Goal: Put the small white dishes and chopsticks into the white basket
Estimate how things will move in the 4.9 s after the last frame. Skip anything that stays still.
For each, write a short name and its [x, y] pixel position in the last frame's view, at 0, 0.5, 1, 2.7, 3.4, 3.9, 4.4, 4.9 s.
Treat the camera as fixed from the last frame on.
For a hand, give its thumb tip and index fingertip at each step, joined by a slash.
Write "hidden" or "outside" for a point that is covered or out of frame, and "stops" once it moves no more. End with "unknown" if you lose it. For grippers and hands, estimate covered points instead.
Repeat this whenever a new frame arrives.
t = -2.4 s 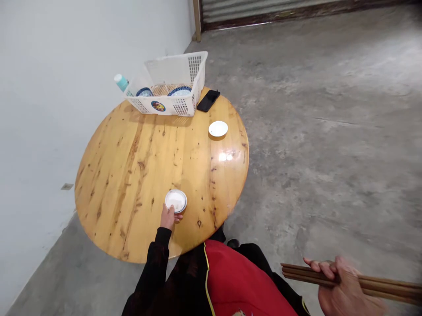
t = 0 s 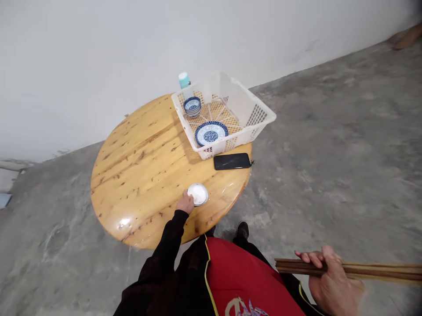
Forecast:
small white dish: [196, 193] [194, 195] [197, 198] [213, 103] stops
bundle of wooden chopsticks: [353, 269] [362, 216] [319, 170] hidden hidden [332, 93] [323, 94] [294, 56]
left hand: [192, 195]/[190, 192] [194, 195]/[192, 195] [195, 196]/[193, 199] [212, 106]/[208, 107] unknown
right hand: [316, 243]/[323, 264] [327, 205]/[334, 223] [294, 165]/[306, 181] unknown

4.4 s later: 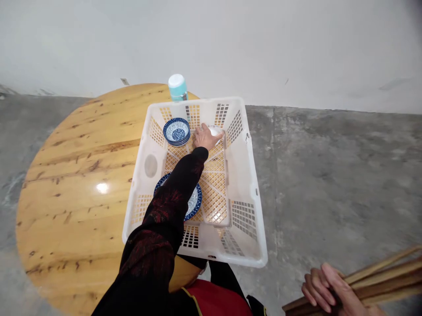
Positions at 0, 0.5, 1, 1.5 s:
bundle of wooden chopsticks: [363, 283] [370, 248] [231, 197] [223, 184]
left hand: [225, 133]/[205, 125] [220, 128]/[206, 118] [142, 204]/[149, 190] [85, 277]/[93, 262]
right hand: [319, 262]/[331, 297] [311, 240]/[336, 282] [210, 186]/[224, 196] [214, 184]/[214, 186]

